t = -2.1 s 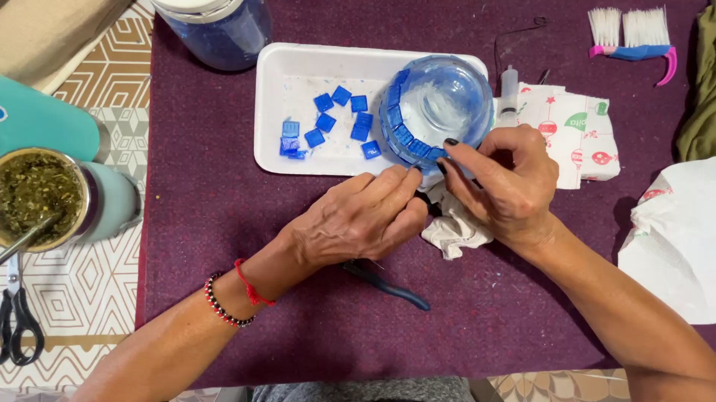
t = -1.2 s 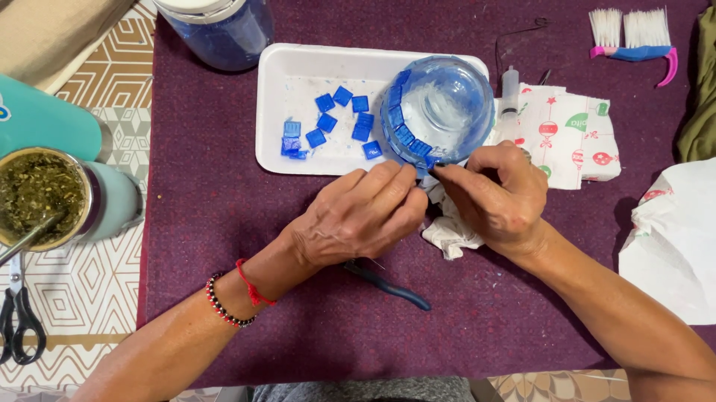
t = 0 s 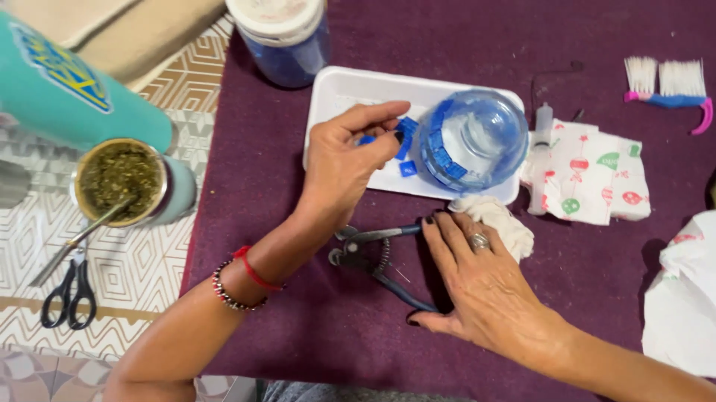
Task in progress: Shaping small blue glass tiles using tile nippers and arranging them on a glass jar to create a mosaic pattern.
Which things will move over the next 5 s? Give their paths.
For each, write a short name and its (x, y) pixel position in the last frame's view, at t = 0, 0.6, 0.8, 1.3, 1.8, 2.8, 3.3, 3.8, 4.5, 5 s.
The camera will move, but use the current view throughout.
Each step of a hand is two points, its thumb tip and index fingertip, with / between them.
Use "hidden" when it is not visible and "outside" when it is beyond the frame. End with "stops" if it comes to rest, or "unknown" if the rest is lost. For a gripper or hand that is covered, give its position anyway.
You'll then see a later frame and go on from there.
tile nippers with blue handles: (383, 257) (446, 246) (460, 193) (444, 197) (438, 196) stops
small blue glass tile: (402, 127) (391, 106) (406, 121) (414, 145) (411, 147) (408, 145) stops
left hand: (398, 140)/(407, 106) (388, 106)/(391, 99) (405, 123)/(404, 116) (409, 151)/(406, 141) (413, 150)/(405, 143) (408, 153)/(404, 143) (400, 151)/(401, 139) stops
right hand: (412, 322)/(426, 221) (454, 303)/(444, 280) (467, 275)/(439, 248) (451, 272)/(421, 261) (452, 269)/(423, 261) (449, 264)/(432, 271) (449, 269)/(414, 250) (451, 268)/(415, 247) (449, 263)/(420, 257) (450, 269)/(413, 247)

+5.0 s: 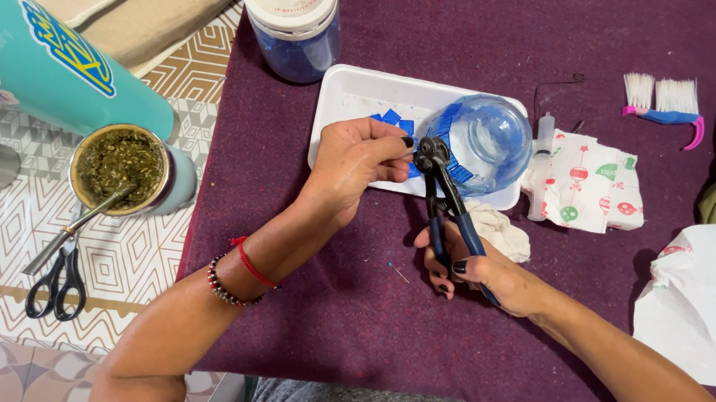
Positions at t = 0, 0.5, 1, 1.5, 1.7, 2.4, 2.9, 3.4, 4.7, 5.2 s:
tile nippers with blue handles: (443, 199) (443, 199) (442, 199) (442, 197) (433, 224) (400, 257) (429, 258) stops
small blue glass tile: (414, 144) (414, 144) (414, 143) (413, 141) (417, 127) hidden hidden (478, 186) (477, 182) (483, 186)
left hand: (405, 149)/(408, 141) (405, 151)/(408, 143) (405, 151)/(408, 144) (404, 144)/(406, 135) (415, 132)/(413, 123) (436, 183)/(426, 177) (470, 203)/(461, 230) (450, 164)/(456, 154) (459, 180)/(468, 166) (451, 190)/(474, 189)
right hand: (454, 272)/(416, 249) (455, 276)/(415, 250) (454, 278)/(419, 260) (456, 270)/(433, 267) (452, 286)/(436, 269) (391, 303)/(432, 227) (486, 212)/(489, 204) (494, 184)/(500, 183) (490, 183)/(487, 187) (492, 194)/(518, 181)

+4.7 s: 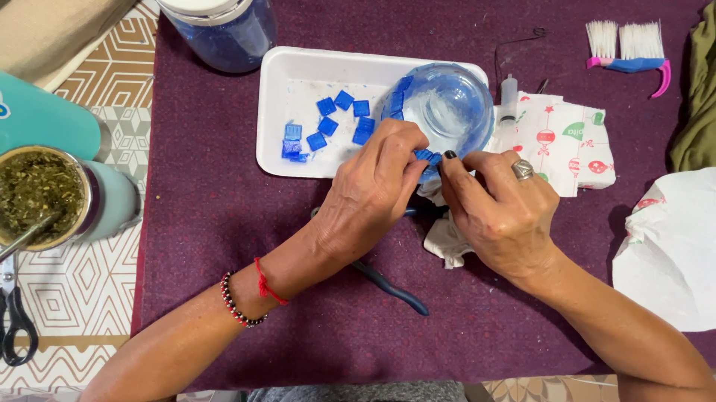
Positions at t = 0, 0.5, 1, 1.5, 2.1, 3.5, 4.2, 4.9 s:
small blue glass tile: (436, 159) (444, 161) (441, 159) (439, 158) (439, 159) (414, 150) stops
crumpled white rag: (447, 234) (447, 234) (447, 234) (447, 234) (447, 234) (459, 218) (461, 200) (467, 200)
left hand: (417, 158)/(422, 143) (409, 170)/(430, 167) (419, 158)/(426, 157) (419, 162)/(430, 160) (436, 177)/(399, 78) (452, 234)/(453, 220) (459, 223)/(466, 229) (455, 215)/(456, 229)
right hand: (450, 158)/(448, 162) (455, 169)/(479, 152) (448, 162)/(463, 155) (450, 159)/(461, 152) (471, 185)/(510, 54) (492, 234)/(471, 206) (518, 229)/(493, 215) (494, 225)/(497, 214)

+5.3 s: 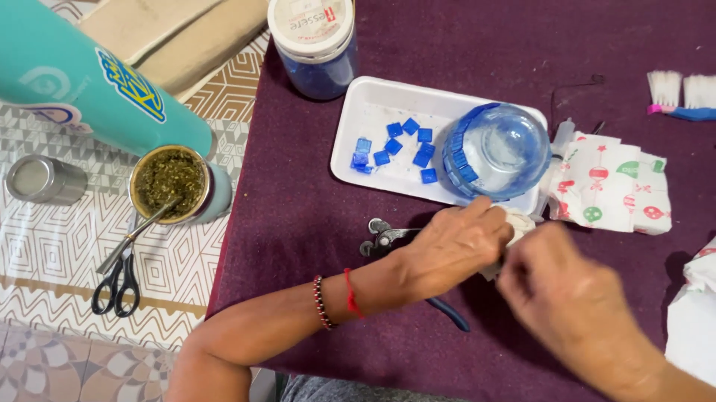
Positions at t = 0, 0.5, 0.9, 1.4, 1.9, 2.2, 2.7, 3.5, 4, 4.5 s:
tile nippers with blue handles: (389, 238) (389, 238) (423, 251) (415, 275) (424, 289) (438, 274) (450, 240) (422, 177) (418, 185) (418, 187)
small blue glass tile: (411, 126) (411, 126) (411, 126) (411, 126) (411, 123) (408, 118) (420, 118) (390, 134) (398, 147) (402, 149)
left hand: (488, 237)/(493, 239) (381, 126)/(395, 107) (409, 130)/(403, 113) (414, 117)/(407, 115) (417, 127)/(418, 116) (411, 125)/(411, 111) (416, 114)/(423, 112) (391, 139)/(391, 133) (396, 153)/(398, 147) (400, 155)/(405, 146)
right hand: (510, 260)/(524, 263) (432, 318)/(442, 229) (440, 301)/(447, 223) (471, 270)/(438, 239) (434, 315)/(433, 294) (439, 330)/(415, 318) (448, 310)/(410, 292) (440, 235)/(403, 223) (439, 246)/(406, 232) (436, 244)/(408, 237)

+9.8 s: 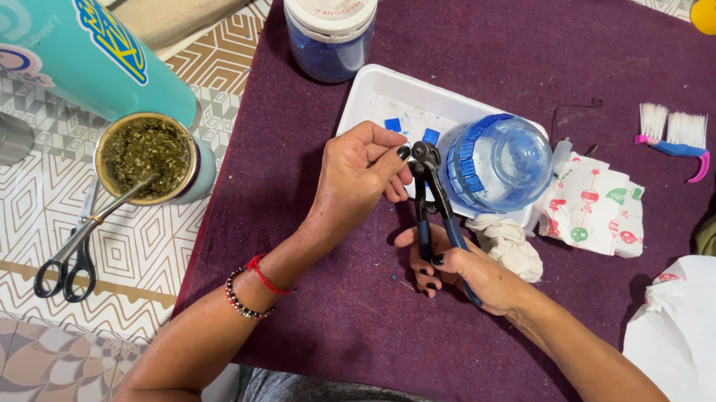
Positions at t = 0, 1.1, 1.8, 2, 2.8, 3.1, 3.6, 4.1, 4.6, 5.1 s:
right hand: (436, 264)/(399, 238) (435, 263)/(405, 251) (439, 275)/(396, 243) (438, 275)/(396, 245) (434, 269)/(407, 256) (438, 272)/(398, 251) (437, 273)/(398, 250) (427, 266)/(409, 258) (436, 272)/(392, 246) (428, 263)/(396, 249)

